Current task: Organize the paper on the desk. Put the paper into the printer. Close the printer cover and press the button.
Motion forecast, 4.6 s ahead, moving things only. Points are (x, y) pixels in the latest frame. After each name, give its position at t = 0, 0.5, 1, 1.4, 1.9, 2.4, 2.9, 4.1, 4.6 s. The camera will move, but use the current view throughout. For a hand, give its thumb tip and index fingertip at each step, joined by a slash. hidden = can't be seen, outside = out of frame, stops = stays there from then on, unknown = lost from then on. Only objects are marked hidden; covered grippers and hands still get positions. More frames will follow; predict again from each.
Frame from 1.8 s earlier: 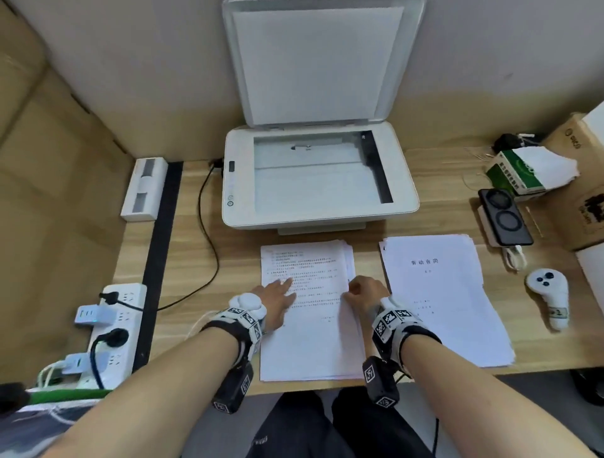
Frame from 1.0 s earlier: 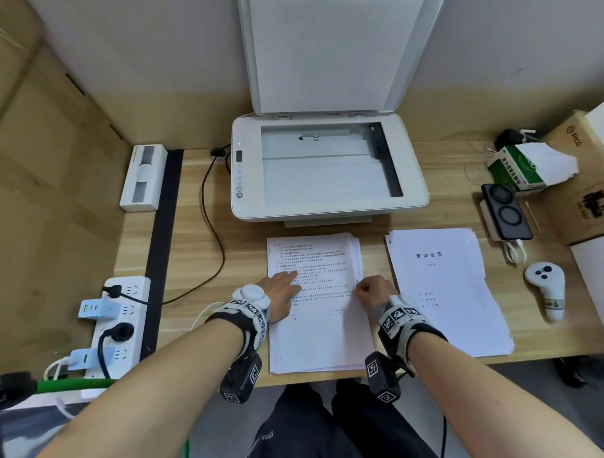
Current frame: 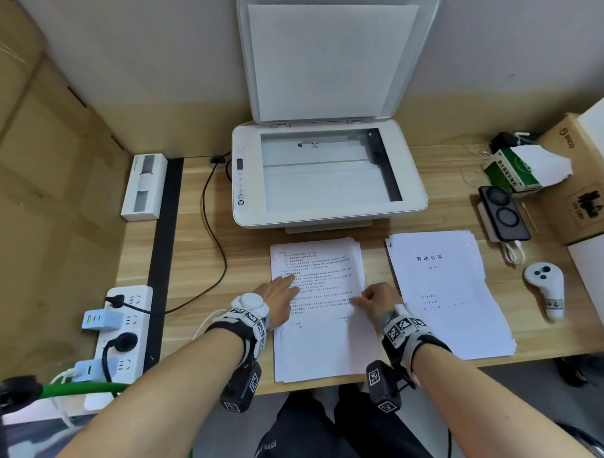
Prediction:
white printer lid: (330, 60) (330, 60) (330, 60) (330, 60) (330, 60) (330, 60) (330, 60) (331, 71) (333, 126)
printed paper sheet: (324, 308) (334, 304) (350, 253) (339, 221) (327, 187) (325, 173) (325, 174) (325, 182) (325, 182)
left hand: (284, 299)/(295, 290) (282, 299)/(297, 284) (304, 250)/(331, 223) (302, 230)/(296, 203) (308, 188)/(286, 168) (310, 176)/(284, 153) (310, 176)/(283, 156) (280, 41)/(272, 31) (291, 151)/(286, 144)
right hand: (352, 300)/(369, 311) (365, 295)/(378, 307) (372, 228)/(364, 227) (363, 221)/(370, 205) (352, 184)/(364, 161) (347, 168)/(360, 147) (347, 170)/(359, 148) (352, 61)/(366, 0) (328, 147)/(341, 140)

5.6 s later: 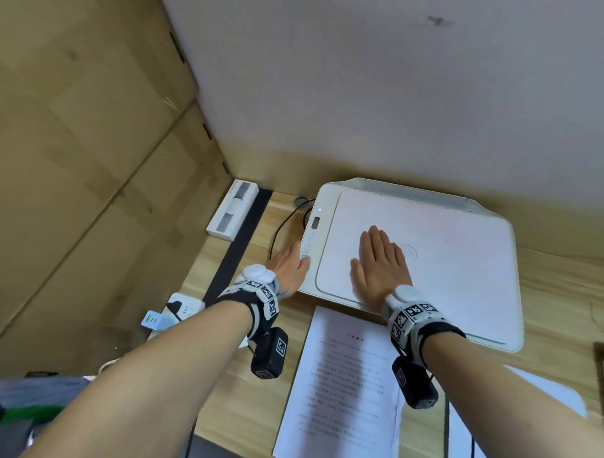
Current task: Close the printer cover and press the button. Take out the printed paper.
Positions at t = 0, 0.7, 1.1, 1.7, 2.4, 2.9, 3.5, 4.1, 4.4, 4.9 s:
white printer lid: (412, 255) (412, 255) (412, 255) (412, 255) (407, 257) (421, 236) (439, 169) (444, 151) stops
printed paper sheet: (400, 264) (400, 264) (400, 264) (400, 264) (400, 264) (400, 264) (400, 264) (403, 251) (405, 265) (401, 300)
left hand: (307, 257)/(301, 255) (313, 237)/(317, 235) (312, 237)/(315, 230) (314, 237)/(308, 222) (328, 293)/(357, 262) (338, 262)/(364, 246) (368, 157)/(402, 100) (352, 222)/(370, 187) (350, 290)/(365, 256) (347, 309)/(386, 297)
right hand: (357, 260)/(366, 233) (357, 262)/(367, 235) (357, 263)/(367, 236) (357, 262)/(367, 238) (394, 324)/(396, 302) (451, 299)/(455, 285) (482, 184)/(490, 154) (414, 257)/(417, 233) (403, 285)/(411, 272) (424, 332)/(430, 332)

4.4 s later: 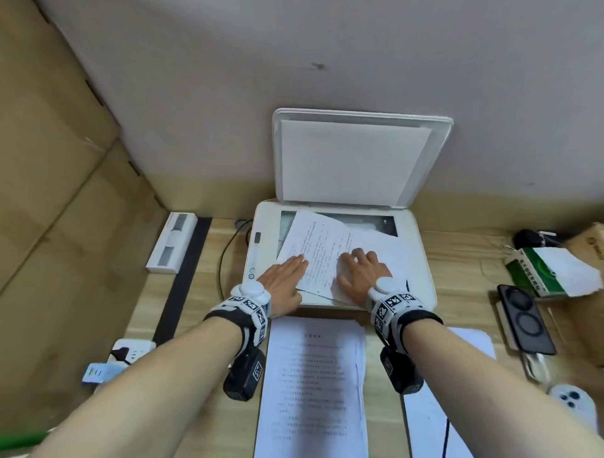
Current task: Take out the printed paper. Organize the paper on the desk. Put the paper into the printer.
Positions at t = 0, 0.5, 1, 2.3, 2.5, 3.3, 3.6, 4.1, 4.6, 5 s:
printed paper sheet: (342, 261) (344, 291) (393, 316) (450, 403) (449, 398) stops
printed paper sheet with title: (312, 391) (312, 391) (312, 391) (312, 391) (312, 391) (318, 404) (319, 403) (325, 405) (337, 403) (346, 343)
left hand: (298, 290)/(305, 258) (298, 309)/(330, 289) (361, 341)/(390, 333) (390, 409)/(415, 397) (343, 379)/(367, 366) (284, 391)/(301, 374) (281, 387)/(296, 371) (282, 380)/(292, 363) (294, 358)/(320, 337) (303, 332)/(327, 304)
right hand: (341, 275)/(346, 263) (363, 309)/(369, 309) (445, 334)/(451, 339) (476, 428)/(487, 426) (413, 392)/(425, 402) (362, 392)/(370, 412) (369, 397)/(372, 413) (369, 405)/(370, 413) (379, 374)/(375, 383) (375, 305)/(360, 300)

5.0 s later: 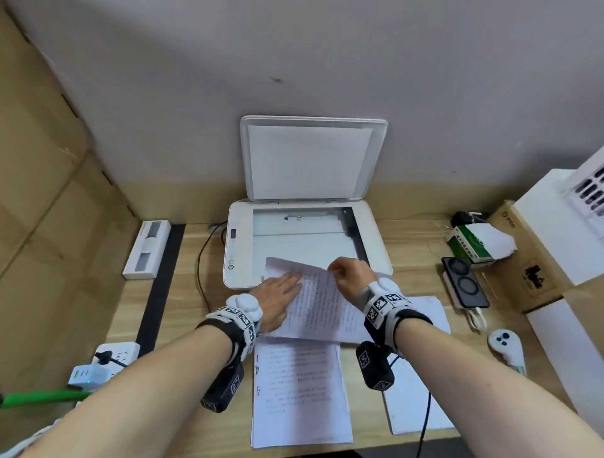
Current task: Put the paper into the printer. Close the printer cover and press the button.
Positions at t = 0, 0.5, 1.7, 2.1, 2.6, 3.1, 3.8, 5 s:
white printer lid: (310, 160) (310, 160) (310, 160) (310, 160) (310, 160) (311, 168) (309, 231) (309, 235)
printed paper sheet with title: (319, 303) (313, 270) (308, 235) stops
left hand: (282, 305)/(301, 279) (283, 273)/(278, 253) (288, 241)/(272, 223) (289, 240)/(272, 223) (269, 187)/(275, 173) (268, 153)/(268, 142) (277, 271)/(272, 236) (232, 241)/(221, 246)
right hand: (341, 274)/(329, 272) (336, 261)/(341, 251) (326, 230)/(331, 214) (325, 229)/(330, 214) (327, 194)/(329, 181) (334, 159)/(339, 125) (310, 273)/(317, 245) (263, 252)/(270, 226)

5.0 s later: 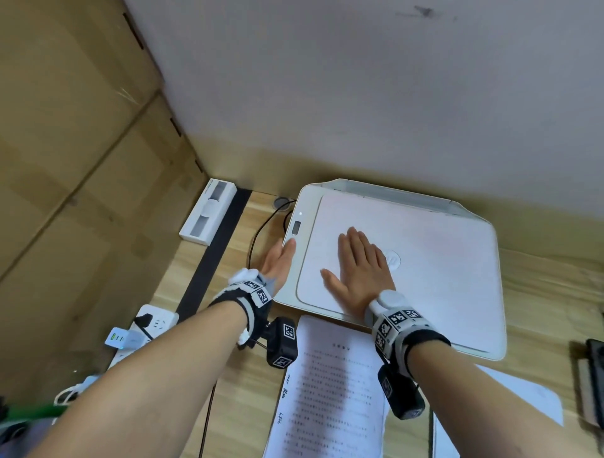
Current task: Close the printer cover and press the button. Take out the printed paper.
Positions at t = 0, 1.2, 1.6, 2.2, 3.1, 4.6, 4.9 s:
white printer lid: (395, 261) (395, 261) (391, 260) (426, 229) (440, 149) (431, 153) (431, 153)
printed paper sheet with title: (388, 264) (388, 264) (388, 264) (388, 264) (388, 264) (417, 349) (484, 433)
left hand: (293, 239)/(281, 237) (318, 259)/(321, 223) (322, 305)/(351, 279) (349, 244)/(381, 226) (367, 170)/(401, 109) (362, 358)/(412, 354) (425, 416)/(476, 435)
right hand: (327, 268)/(344, 233) (345, 288)/(355, 255) (392, 330)/(396, 306) (474, 252)/(492, 253) (475, 183)/(500, 132) (467, 380)/(479, 371) (547, 431)/(553, 427)

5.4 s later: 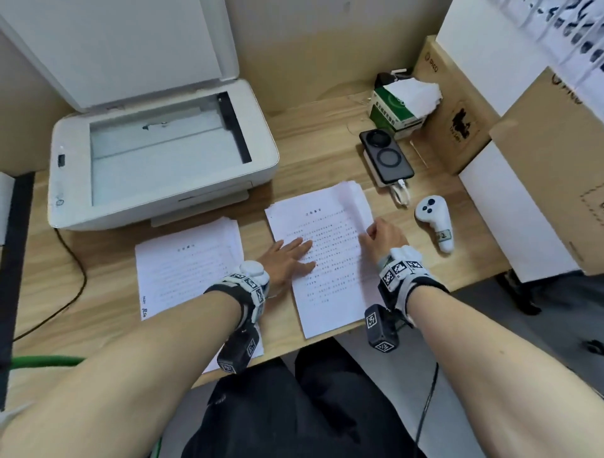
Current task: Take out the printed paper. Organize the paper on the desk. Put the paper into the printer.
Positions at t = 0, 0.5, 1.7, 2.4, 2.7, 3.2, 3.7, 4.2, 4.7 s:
printed paper sheet with ink marks: (192, 279) (192, 279) (169, 300) (144, 172) (150, 147) (146, 125) (150, 131) (151, 132) (144, 133)
left hand: (290, 269)/(316, 259) (229, 266)/(251, 248) (145, 286)/(167, 274) (123, 206)/(129, 185) (138, 184)/(128, 163) (136, 164)/(126, 145) (138, 169)/(129, 151) (142, 169)/(131, 150) (41, 31)/outside
right hand: (367, 237)/(371, 240) (300, 248)/(306, 244) (214, 254)/(222, 268) (185, 174)/(182, 146) (190, 154)/(195, 131) (183, 139)/(188, 115) (185, 143)/(188, 118) (184, 140)/(189, 119) (140, 57)/(148, 44)

